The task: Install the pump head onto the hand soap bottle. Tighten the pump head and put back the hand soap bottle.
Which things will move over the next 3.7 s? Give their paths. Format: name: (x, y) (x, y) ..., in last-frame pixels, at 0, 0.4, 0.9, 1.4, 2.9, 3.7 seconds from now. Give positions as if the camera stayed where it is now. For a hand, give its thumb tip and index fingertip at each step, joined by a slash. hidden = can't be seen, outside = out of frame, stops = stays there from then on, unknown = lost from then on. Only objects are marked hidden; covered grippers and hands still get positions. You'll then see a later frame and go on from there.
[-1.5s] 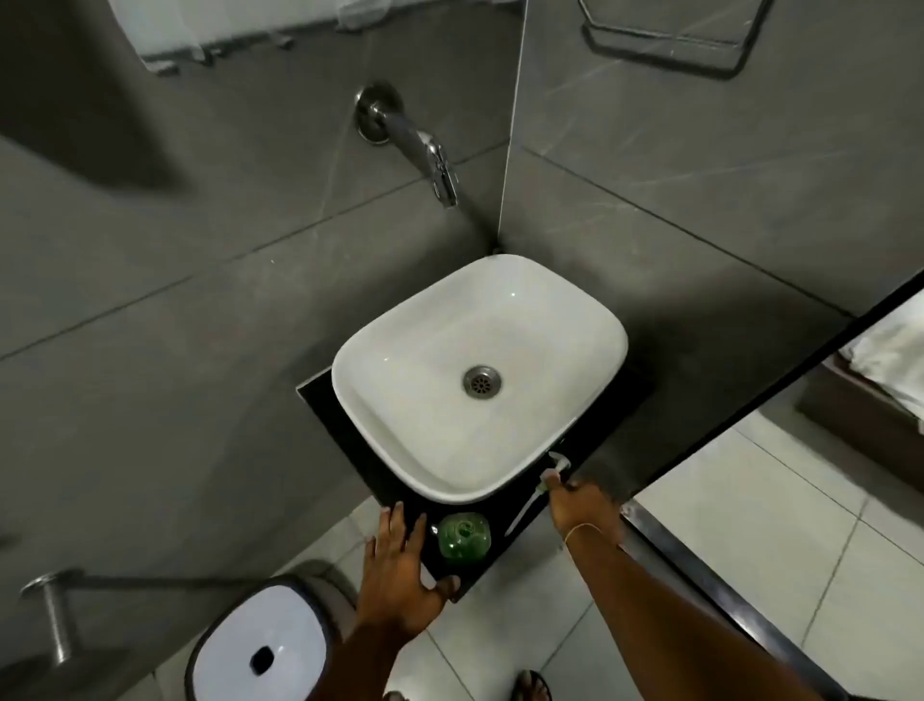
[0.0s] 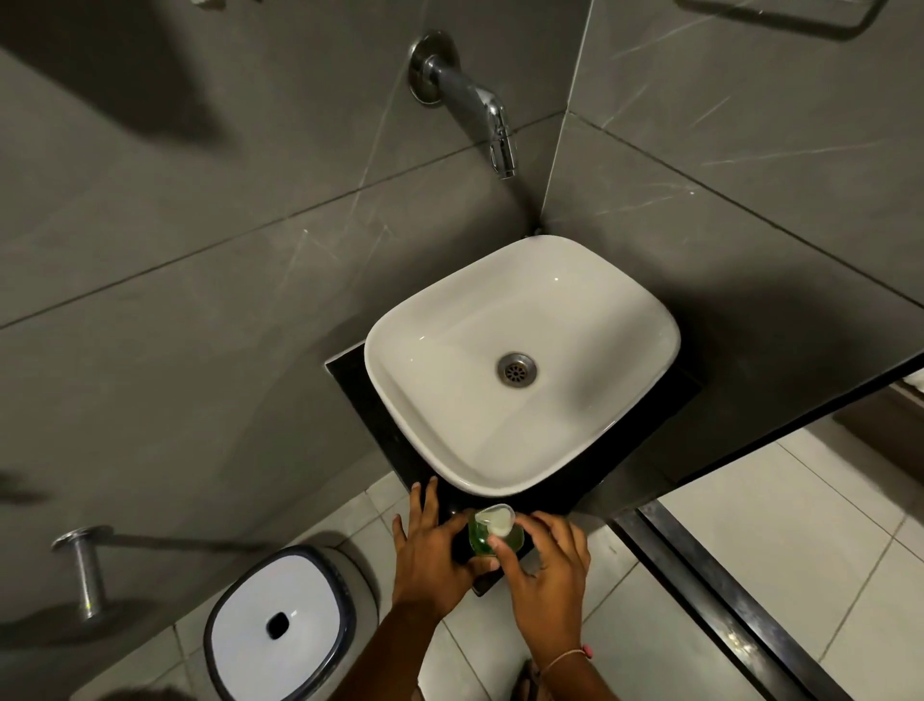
right hand: (494, 538)/(507, 517) (486, 536)/(503, 514) (474, 542)/(500, 506) (474, 537)/(501, 514) stops

